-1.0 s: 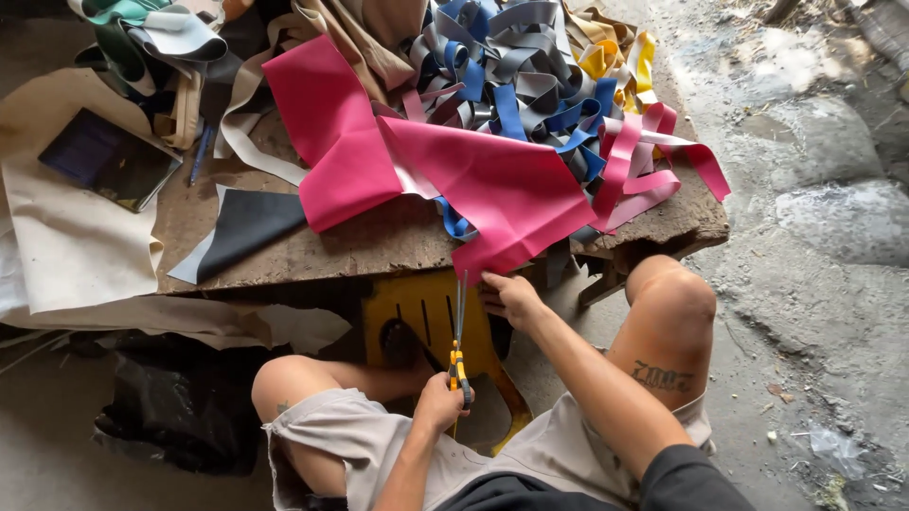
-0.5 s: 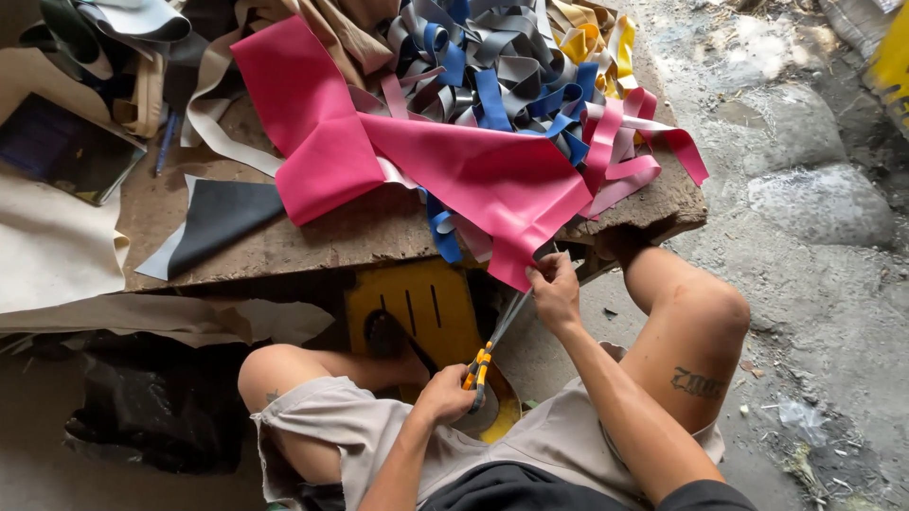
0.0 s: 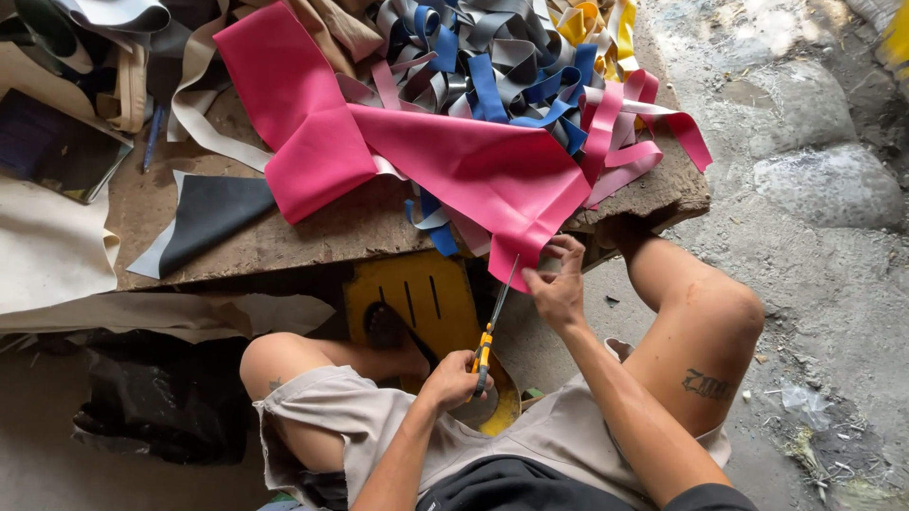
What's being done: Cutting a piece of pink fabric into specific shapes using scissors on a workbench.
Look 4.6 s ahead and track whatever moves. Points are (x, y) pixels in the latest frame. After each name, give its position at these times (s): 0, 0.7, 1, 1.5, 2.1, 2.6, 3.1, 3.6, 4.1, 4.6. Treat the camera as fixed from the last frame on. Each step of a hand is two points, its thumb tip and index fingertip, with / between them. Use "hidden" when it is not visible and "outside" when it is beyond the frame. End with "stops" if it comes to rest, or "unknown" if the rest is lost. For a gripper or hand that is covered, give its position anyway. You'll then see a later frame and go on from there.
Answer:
yellow-handled scissors: (489, 331) (482, 328) (484, 327) (493, 313) (512, 296) (530, 269) (552, 241) (577, 219) (525, 291) (506, 296)
large pink fabric sheet: (402, 142) (400, 145) (399, 145) (407, 153) (417, 150) (420, 154) (428, 150) (429, 149) (416, 150) (416, 150)
pink fabric strip: hidden hidden hidden hidden hidden hidden (589, 218) (594, 217) (620, 217) (624, 127)
left hand: (497, 386)/(490, 380) (489, 381)/(482, 375) (488, 384)/(481, 379) (495, 369)/(493, 362) (506, 352)/(503, 348) (524, 326)/(520, 326) (545, 295)/(533, 299) (559, 271)/(553, 275) (507, 342)/(505, 336) (497, 347)/(486, 344)
right hand: (527, 272)/(553, 241) (507, 292)/(525, 238) (513, 282)/(533, 231) (525, 271)/(549, 223) (548, 251)/(564, 212) (561, 256)/(585, 206) (568, 259)/(594, 205) (572, 264)/(596, 211) (607, 233)/(635, 188) (596, 219)/(604, 209)

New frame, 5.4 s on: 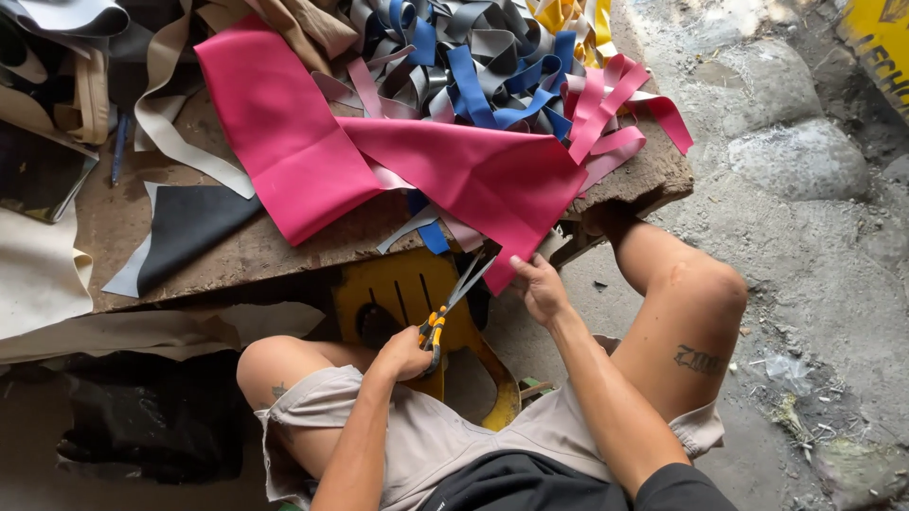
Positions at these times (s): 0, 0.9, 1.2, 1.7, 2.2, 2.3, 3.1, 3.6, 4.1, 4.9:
yellow-handled scissors: (442, 312) (462, 319) (460, 319) (467, 313) (479, 302) (484, 297) (510, 285) (531, 271) (545, 262) (506, 243)
large pink fabric sheet: (398, 150) (399, 157) (399, 157) (401, 159) (401, 162) (401, 162) (410, 165) stops
pink fabric strip: hidden hidden hidden hidden hidden hidden (551, 255) (553, 258) (526, 289) (617, 109)
left hand: (433, 359)/(424, 350) (456, 375)/(446, 371) (452, 371)/(446, 371) (459, 365)/(452, 363) (468, 348)/(458, 349) (472, 343)/(462, 343) (502, 319)/(485, 320) (519, 308)/(496, 305) (522, 301)/(513, 303) (505, 288)/(501, 289)
right hand: (507, 257)/(512, 246) (479, 296)/(488, 281) (479, 301)/(487, 285) (498, 279)/(500, 274) (497, 290)/(497, 285) (496, 293)/(494, 288) (515, 302)/(511, 298) (514, 301)/(515, 304) (511, 312)/(512, 312) (609, 135)/(623, 116)

